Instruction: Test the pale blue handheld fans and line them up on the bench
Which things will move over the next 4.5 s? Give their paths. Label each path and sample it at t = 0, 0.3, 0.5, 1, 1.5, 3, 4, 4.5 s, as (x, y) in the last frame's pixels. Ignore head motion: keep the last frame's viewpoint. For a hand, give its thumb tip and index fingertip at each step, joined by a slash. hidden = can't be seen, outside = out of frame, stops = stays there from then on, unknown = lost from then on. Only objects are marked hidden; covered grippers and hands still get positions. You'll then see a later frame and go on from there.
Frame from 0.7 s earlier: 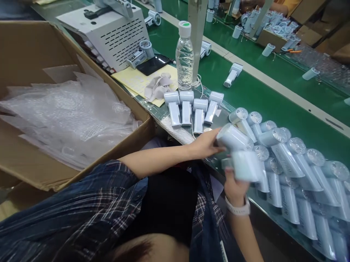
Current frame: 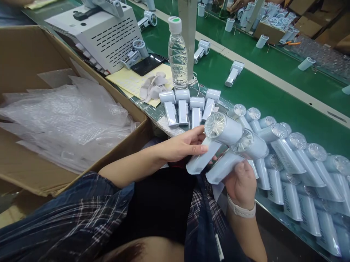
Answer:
pale blue handheld fan: (211, 141) (206, 142) (209, 142) (210, 142) (208, 141) (185, 155) (207, 156) (229, 117)
pale blue handheld fan: (236, 156) (235, 157) (235, 157) (234, 152) (228, 152) hidden (215, 157) (240, 123)
pale blue handheld fan: (210, 104) (210, 104) (210, 104) (210, 104) (210, 104) (210, 104) (212, 100) (201, 73)
left hand: (211, 150)/(219, 138) (211, 148)/(214, 145) (204, 145)/(212, 141) (206, 147)/(210, 137) (205, 147)/(208, 138) (207, 139)/(197, 120) (220, 110)/(210, 100) (204, 88)/(203, 86)
right hand: (240, 161)/(229, 151) (243, 154)/(225, 156) (244, 154)/(224, 153) (240, 149)/(234, 138) (235, 149)/(229, 141) unknown

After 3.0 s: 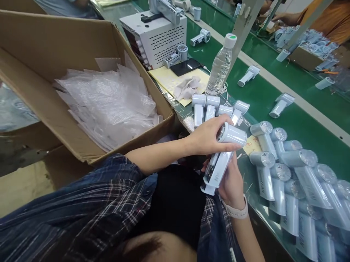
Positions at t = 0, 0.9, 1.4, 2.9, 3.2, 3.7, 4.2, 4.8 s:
pale blue handheld fan: (217, 159) (232, 165) (262, 134) (244, 122) stops
pale blue handheld fan: hidden (243, 169) (273, 142) (260, 125) stops
pale blue handheld fan: (238, 112) (240, 113) (240, 87) (185, 131) (209, 117) (205, 114) (197, 109) (196, 111)
pale blue handheld fan: (282, 105) (282, 105) (282, 105) (293, 100) (244, 90) (218, 106) (215, 103) (214, 105)
white charging cable: (224, 156) (224, 156) (224, 156) (224, 156) (224, 156) (223, 157) (203, 148) (205, 149)
left hand: (242, 149)/(231, 129) (246, 123)/(237, 112) (241, 101)/(237, 99) (183, 127)/(190, 133) (199, 106)/(221, 111) (196, 114)/(216, 114) (177, 95)/(206, 115) (179, 93)/(204, 116)

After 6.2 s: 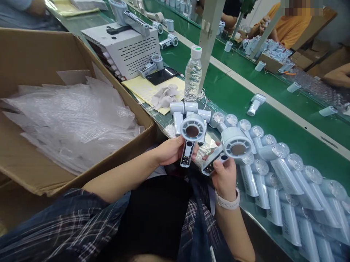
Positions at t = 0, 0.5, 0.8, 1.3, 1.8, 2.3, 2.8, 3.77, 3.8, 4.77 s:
pale blue handheld fan: (191, 138) (191, 138) (192, 140) (189, 139) (188, 141) (188, 142) (189, 146) stops
pale blue handheld fan: (227, 149) (225, 149) (222, 149) (221, 151) (215, 152) (216, 152) (212, 155) (213, 158) stops
left hand: (189, 134)/(202, 141) (195, 157)/(194, 143) (194, 161)/(194, 147) (193, 154)/(193, 142) (191, 152)/(191, 145) (193, 152)/(193, 142) (186, 145)/(189, 141) (189, 152)/(193, 141) (190, 153)/(193, 140) (193, 159)/(195, 145)
right hand: (213, 161)/(213, 152) (212, 162)/(214, 154) (210, 160)/(211, 152) (210, 162)/(210, 154) (209, 159)/(207, 154) (208, 159)/(208, 154) (222, 154)/(205, 149) (222, 158)/(213, 153) (223, 158)/(214, 153) (213, 162)/(216, 150)

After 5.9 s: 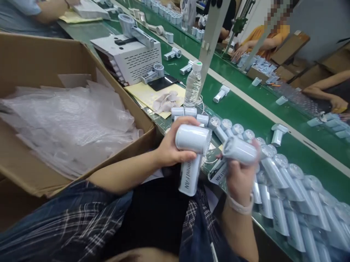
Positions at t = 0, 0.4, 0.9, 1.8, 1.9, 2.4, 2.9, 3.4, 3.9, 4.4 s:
pale blue handheld fan: (192, 156) (236, 180) (215, 154) (219, 149) stops
pale blue handheld fan: hidden (242, 177) (227, 157) (232, 159) stops
pale blue handheld fan: (279, 133) (279, 133) (279, 133) (290, 140) (291, 139) (253, 109) (248, 102) (208, 111) (191, 114) (190, 115)
pale blue handheld fan: (221, 93) (221, 93) (221, 93) (221, 93) (221, 93) (221, 93) (237, 83) (193, 116) (179, 124) (178, 117)
white charging cable: (203, 161) (201, 152) (197, 149) (194, 161) (194, 161) (194, 161) (194, 161) (194, 161) (194, 161) (188, 169)
left hand: (195, 160)/(193, 127) (210, 176)/(216, 164) (199, 171)/(203, 170) (226, 136)/(218, 138) (226, 136)/(218, 137) (219, 164)/(233, 163) (218, 165)/(227, 160) (194, 112)/(208, 118) (174, 125)/(189, 124) (162, 111)/(186, 119)

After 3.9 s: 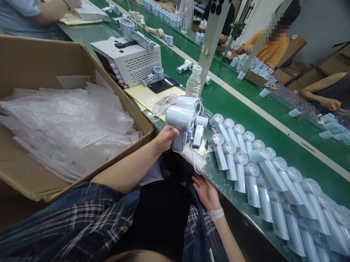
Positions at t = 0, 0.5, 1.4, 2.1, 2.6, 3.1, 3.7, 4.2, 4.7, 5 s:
pale blue handheld fan: (191, 116) (191, 118) (184, 112) (184, 113) (187, 114) (218, 151) (219, 151) (213, 149) (212, 152) (210, 151)
pale blue handheld fan: (179, 126) (179, 119) (176, 119) (174, 121) (176, 124) (185, 140) (191, 140) (192, 141) (189, 141) (190, 143)
white charging cable: (194, 163) (187, 170) (184, 153) (191, 154) (195, 153) hidden hidden hidden hidden hidden
left hand: (174, 128)/(189, 126) (162, 113)/(186, 120) (160, 114)/(184, 128) (157, 112)/(182, 129) (161, 116)/(184, 126) (189, 147)/(199, 142) (195, 157)/(195, 142) (193, 159)/(193, 145) (193, 151)/(191, 143) (193, 154)/(190, 149)
right hand: (204, 174)/(198, 177) (202, 182)/(195, 175) (185, 151)/(185, 163) (192, 151)/(188, 159) (199, 155)/(194, 164) (212, 162)/(213, 151) (212, 161)/(210, 154) (208, 159)/(205, 152) stops

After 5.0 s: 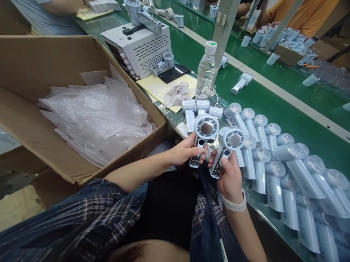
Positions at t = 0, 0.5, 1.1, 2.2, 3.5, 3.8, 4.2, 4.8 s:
pale blue handheld fan: (227, 149) (229, 150) (225, 151) (246, 150) hidden (232, 153) (225, 154) (231, 157)
pale blue handheld fan: (203, 138) (202, 137) (202, 138) (210, 155) (211, 154) (209, 147) (198, 143) (208, 145)
left hand: (206, 151)/(203, 144) (205, 149)/(204, 141) (210, 140)/(203, 147) (213, 148)/(209, 161) (208, 149)/(210, 154) (206, 153)/(205, 143) (208, 159)/(206, 147) (205, 151)/(205, 139)
right hand: (221, 156)/(219, 149) (221, 155)/(221, 147) (219, 158)/(217, 152) (223, 158)/(233, 144) unknown

